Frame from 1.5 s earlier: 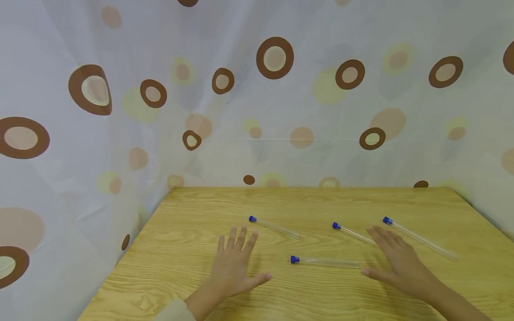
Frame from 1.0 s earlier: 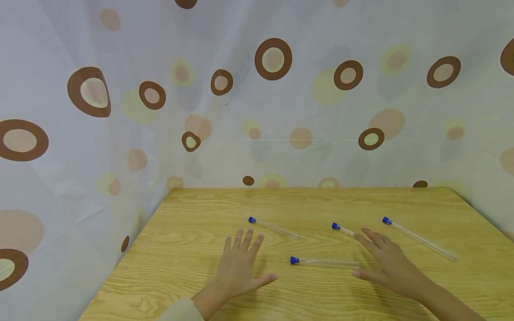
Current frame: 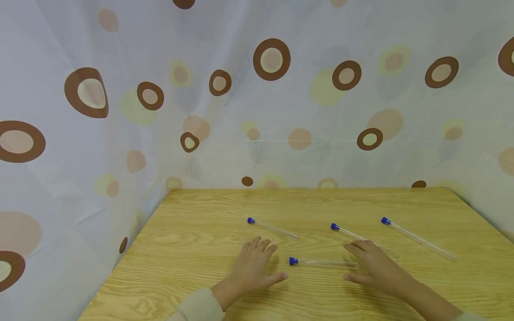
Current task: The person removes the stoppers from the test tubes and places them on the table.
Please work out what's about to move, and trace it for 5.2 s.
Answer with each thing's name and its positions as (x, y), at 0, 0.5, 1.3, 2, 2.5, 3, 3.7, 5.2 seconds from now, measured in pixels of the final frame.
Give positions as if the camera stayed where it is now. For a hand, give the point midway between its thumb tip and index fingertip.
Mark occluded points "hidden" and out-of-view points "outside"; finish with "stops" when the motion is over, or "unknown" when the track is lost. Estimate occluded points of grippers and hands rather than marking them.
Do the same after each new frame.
clear test tube: (328, 263) (328, 263) (328, 263) (326, 264) (327, 263) (326, 263) (322, 258) (319, 253)
blue stopper: (293, 261) (293, 261) (293, 261) (293, 262) (294, 260) (293, 261) (290, 254) (287, 252)
left hand: (287, 256) (292, 260) (297, 261) (298, 260) (297, 259) (297, 259) (295, 253) (293, 250)

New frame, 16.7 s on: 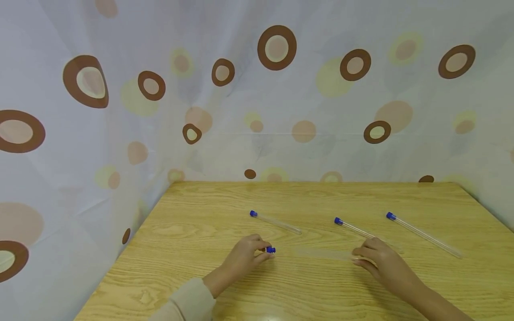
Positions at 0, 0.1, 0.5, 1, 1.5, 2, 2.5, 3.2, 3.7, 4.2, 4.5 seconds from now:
clear test tube: (328, 254) (331, 254) (337, 254) (340, 258) (340, 260) (339, 261) stops

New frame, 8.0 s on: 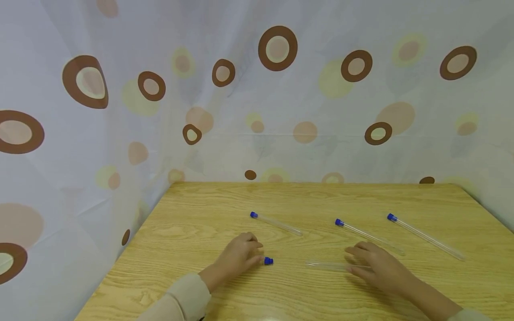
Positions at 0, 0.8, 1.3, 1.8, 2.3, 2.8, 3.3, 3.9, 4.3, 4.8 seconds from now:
left hand: (269, 248) (264, 238) (264, 229) (265, 222) (264, 221) (265, 219) (262, 219) stops
right hand: (346, 254) (338, 240) (328, 237) (317, 233) (310, 231) (305, 230) (300, 229) stops

